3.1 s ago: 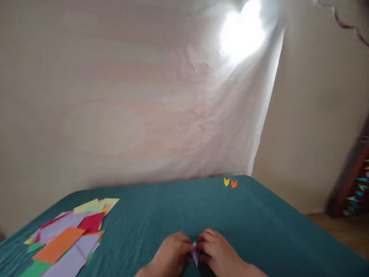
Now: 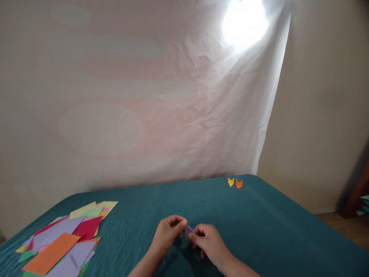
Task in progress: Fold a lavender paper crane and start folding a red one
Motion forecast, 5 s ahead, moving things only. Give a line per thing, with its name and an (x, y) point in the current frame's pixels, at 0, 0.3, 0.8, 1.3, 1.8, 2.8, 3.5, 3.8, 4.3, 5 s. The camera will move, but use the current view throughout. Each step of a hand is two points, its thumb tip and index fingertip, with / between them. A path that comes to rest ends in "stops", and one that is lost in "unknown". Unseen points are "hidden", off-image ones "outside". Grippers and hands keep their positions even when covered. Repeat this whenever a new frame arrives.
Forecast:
lavender folded origami paper: (189, 231) (188, 244) (182, 229) (191, 222) (193, 221) (193, 224) (191, 229) (189, 225) stops
left hand: (186, 220)/(186, 225) (187, 230)/(188, 237) (181, 218)/(180, 226) (192, 231)/(189, 235) (190, 223)/(192, 230) (190, 223)/(189, 228) (190, 226)/(188, 230) (188, 223)/(185, 219) (189, 228)/(187, 223) (186, 224)/(184, 221)
right hand: (189, 235)/(190, 241) (187, 237)/(188, 248) (188, 239)/(187, 243) (192, 229)/(194, 235) (192, 230)/(194, 236) (192, 228)/(193, 232) (199, 219)/(195, 229) (196, 224)/(194, 230) (195, 226)/(196, 231) (199, 222)/(200, 220)

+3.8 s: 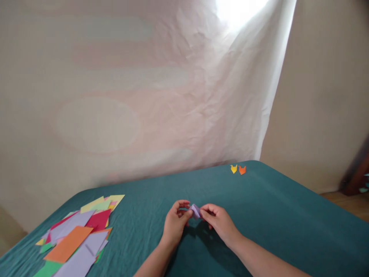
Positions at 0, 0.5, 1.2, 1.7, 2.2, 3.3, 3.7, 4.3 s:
lavender folded origami paper: (195, 211) (196, 212) (196, 210) (195, 221) (197, 224) (196, 222) (196, 222) (194, 224)
left hand: (193, 210)/(190, 206) (195, 214)/(193, 210) (191, 211)/(190, 208) (190, 215)/(190, 217) (191, 216)/(190, 219) (192, 224)/(196, 218) (190, 224)/(194, 218) (190, 226)/(194, 219)
right hand: (201, 210)/(199, 216) (200, 212)/(201, 216) (204, 208)/(205, 206) (205, 220)/(202, 217) (205, 226)/(198, 212) (205, 222)/(198, 215) (205, 220)/(198, 216) (204, 224)/(197, 221)

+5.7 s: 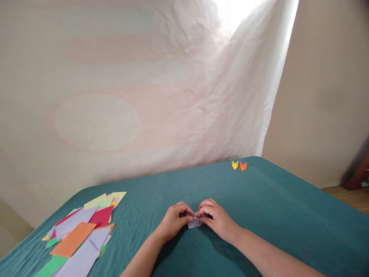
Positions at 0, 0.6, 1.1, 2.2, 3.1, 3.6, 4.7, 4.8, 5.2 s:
lavender folded origami paper: (195, 222) (197, 205) (197, 204) (197, 207) (196, 209) (195, 210) (201, 218) stops
left hand: (191, 219)/(195, 217) (189, 205)/(187, 203) (195, 206)/(191, 199) (195, 206)/(194, 203) (197, 209)/(197, 206) (198, 210)/(198, 208) (201, 216)/(204, 209) (200, 218)/(204, 208) (197, 216)/(197, 205)
right hand: (201, 219)/(197, 219) (204, 207)/(203, 209) (204, 207)/(202, 208) (202, 211)/(197, 211) (202, 210)/(200, 208) (205, 208)/(202, 207) (206, 212)/(201, 205) stops

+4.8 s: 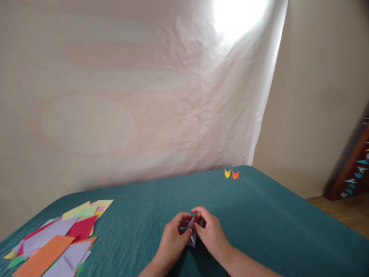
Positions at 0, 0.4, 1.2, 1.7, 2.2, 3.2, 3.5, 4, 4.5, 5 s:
lavender folded origami paper: (192, 230) (190, 229) (193, 233) (194, 234) (196, 240) (198, 238) (199, 237) (203, 232) (196, 222) (195, 223)
left hand: (191, 230)/(195, 219) (188, 228)/(189, 216) (193, 232)/(193, 224) (193, 231)/(194, 224) (193, 223)/(194, 224) (195, 227)/(192, 227) (191, 222)/(192, 216) (191, 227)/(188, 228) (189, 221)/(186, 222) (188, 220)/(185, 214)
right hand: (197, 224)/(192, 214) (196, 224)/(192, 215) (198, 219)/(192, 220) (196, 218)/(193, 221) (194, 219)/(192, 222) (194, 218)/(193, 219) (195, 218)/(194, 217) (199, 210)/(196, 212) (194, 229)/(193, 223) (193, 227)/(192, 223)

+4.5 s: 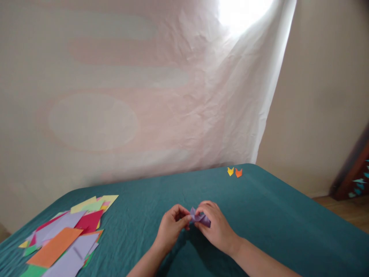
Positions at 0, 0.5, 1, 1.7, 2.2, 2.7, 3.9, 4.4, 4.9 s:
lavender folded origami paper: (199, 218) (198, 218) (198, 218) (197, 218) (196, 218) (194, 224) (195, 220) (196, 227) (193, 224)
left hand: (193, 216)/(189, 217) (192, 216)/(188, 209) (194, 218)/(193, 212) (193, 217)/(191, 217) (191, 215)/(191, 217) (190, 218)/(188, 220) (194, 219)/(196, 211) (196, 220)/(200, 218) (193, 216)/(196, 217)
right hand: (197, 224)/(196, 218) (196, 222)/(195, 218) (197, 222)/(194, 217) (197, 223)/(193, 221) (197, 221)/(194, 221) (197, 224)/(192, 224) (198, 219)/(198, 222) (199, 218)/(198, 220) (199, 215)/(198, 216)

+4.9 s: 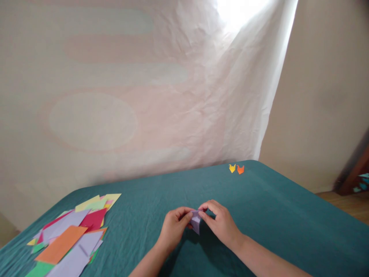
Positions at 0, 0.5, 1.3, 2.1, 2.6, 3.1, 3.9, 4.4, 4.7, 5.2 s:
lavender folded origami paper: (195, 221) (197, 226) (193, 220) (199, 229) (194, 210) (194, 221) stops
left hand: (195, 213)/(198, 214) (196, 217)/(200, 222) (190, 210)/(192, 214) (192, 219)/(194, 223) (191, 212)/(187, 215) (188, 221)/(192, 198) (189, 221)/(194, 216) (188, 224)/(194, 218) (188, 225)/(194, 220) (190, 221)/(193, 215)
right hand: (201, 212)/(200, 213) (200, 215)/(201, 218) (203, 208)/(200, 210) (200, 212)/(200, 217) (202, 216)/(196, 207) (202, 218)/(198, 216) (202, 218)/(197, 217) (201, 220)/(195, 217) stops

